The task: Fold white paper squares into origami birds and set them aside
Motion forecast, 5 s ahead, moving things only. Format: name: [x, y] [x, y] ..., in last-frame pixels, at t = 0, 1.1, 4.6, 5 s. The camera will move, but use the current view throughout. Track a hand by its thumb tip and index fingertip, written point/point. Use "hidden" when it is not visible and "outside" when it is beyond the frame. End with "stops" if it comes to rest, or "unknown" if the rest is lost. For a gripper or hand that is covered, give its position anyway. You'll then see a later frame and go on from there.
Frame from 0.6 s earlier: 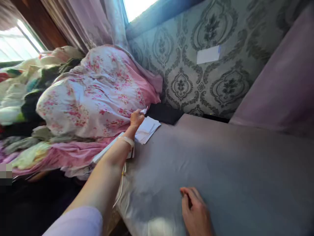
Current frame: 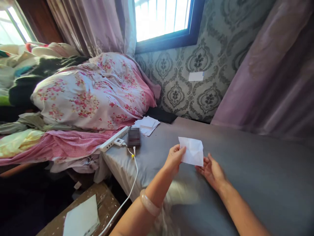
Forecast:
white paper square: [192, 151] [221, 196] [198, 157] [203, 165]
left hand: [189, 145]/[188, 149] outside [232, 178]/[230, 167] [206, 168]/[202, 161]
right hand: [205, 154]/[198, 155] [232, 203]/[232, 206] [208, 167]/[201, 161] [213, 174]/[206, 167]

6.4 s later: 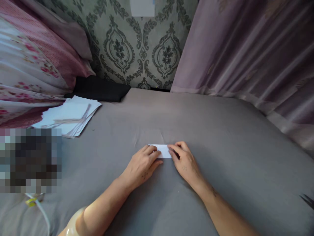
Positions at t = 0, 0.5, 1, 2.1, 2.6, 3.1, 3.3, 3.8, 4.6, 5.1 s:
white paper square: [161, 151] [164, 148] [164, 148] [165, 145] stops
left hand: [161, 160]/[162, 157] [162, 156]/[162, 155] [164, 148]/[162, 145] [161, 146]/[158, 150] [163, 154]/[168, 149] [161, 154]/[159, 145] [160, 152]/[157, 146] [160, 152]/[162, 152] [160, 150]/[161, 151] [158, 145]/[158, 148]
right hand: [172, 150]/[168, 146] [175, 152]/[168, 149] [174, 155]/[165, 148] [171, 147]/[172, 153] [171, 148]/[167, 143] [173, 150]/[166, 141] [173, 150]/[166, 141] [180, 150]/[174, 139] [172, 153]/[166, 152] [169, 145]/[168, 148]

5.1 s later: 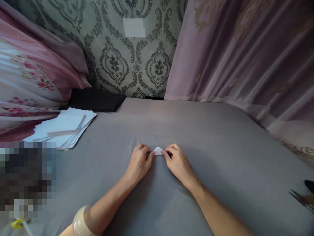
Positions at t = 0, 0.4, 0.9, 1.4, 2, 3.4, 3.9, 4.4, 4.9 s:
white paper square: [158, 151] [158, 151] [158, 151] [159, 152] [158, 150] [159, 155] [161, 149] [156, 147] [153, 145]
left hand: [153, 152]/[153, 155] [152, 152]/[151, 155] [151, 153]/[153, 152] [154, 155]/[157, 155] [158, 153]/[155, 146] [160, 153]/[159, 148] [153, 146]/[155, 142] [154, 148]/[148, 137] [152, 145]/[148, 140]
right hand: [164, 151]/[163, 155] [163, 150]/[165, 155] [167, 152]/[166, 152] [166, 156]/[163, 156] [168, 158]/[158, 157] [165, 151]/[164, 154] [170, 149]/[168, 145] [164, 155]/[163, 148] [162, 154]/[158, 155]

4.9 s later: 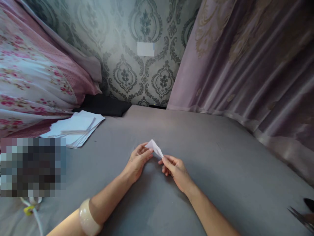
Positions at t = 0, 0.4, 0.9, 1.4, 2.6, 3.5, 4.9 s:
white paper square: [155, 149] [155, 157] [158, 159] [158, 159] [154, 149] stops
left hand: [154, 149]/[151, 144] [156, 150]/[157, 149] [158, 151]/[160, 151] [162, 155]/[161, 148] [153, 150]/[150, 146] [150, 161]/[154, 158] [155, 156]/[153, 159]
right hand: [162, 157]/[159, 159] [166, 153]/[162, 157] [163, 156]/[161, 160] [161, 160]/[159, 160] [168, 161]/[160, 157] [166, 161]/[162, 155] [164, 160]/[162, 162]

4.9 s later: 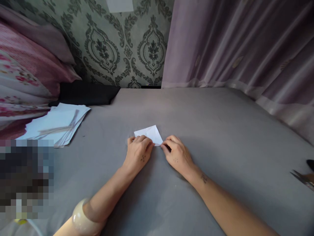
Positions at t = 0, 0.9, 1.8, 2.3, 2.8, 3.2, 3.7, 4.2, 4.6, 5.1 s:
white paper square: [150, 136] [149, 135] [150, 135] [150, 135] [161, 137] [160, 136] [159, 136] [156, 137] [155, 137] [153, 136]
left hand: [152, 143]/[151, 146] [153, 142]/[152, 143] [144, 138]/[146, 141] [147, 142]/[149, 143] [150, 147]/[152, 143] [151, 148]/[151, 150] [149, 147]/[150, 149] [145, 151]/[149, 150] [145, 148]/[148, 147] [150, 154]/[160, 151]
right hand: [163, 145]/[161, 147] [165, 145]/[157, 145] [156, 152]/[151, 144] [159, 148]/[157, 143] [165, 149]/[159, 149] [160, 148]/[159, 149] [160, 143]/[161, 144] [156, 144]/[157, 145] [156, 145]/[156, 145] [157, 144]/[154, 144]

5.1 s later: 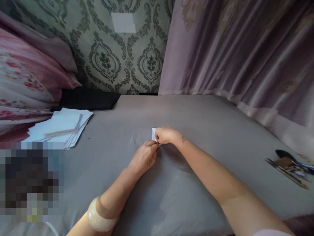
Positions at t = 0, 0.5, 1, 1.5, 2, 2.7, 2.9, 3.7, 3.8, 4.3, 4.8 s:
left hand: [154, 150]/[162, 149] [154, 152]/[163, 147] [154, 152]/[161, 146] [152, 151]/[154, 155] [148, 146]/[152, 148] [152, 151]/[155, 150] [150, 153]/[154, 149] [146, 143]/[151, 142] [147, 143]/[152, 142] [154, 146]/[160, 142] [151, 145]/[156, 143]
right hand: [160, 142]/[157, 143] [171, 141]/[167, 140] [167, 147]/[162, 144] [165, 150]/[160, 145] [162, 152]/[157, 148] [162, 152]/[158, 146] [164, 150]/[160, 145] [163, 151]/[160, 145] [163, 151]/[160, 146] [163, 144]/[164, 143] [167, 140]/[161, 138]

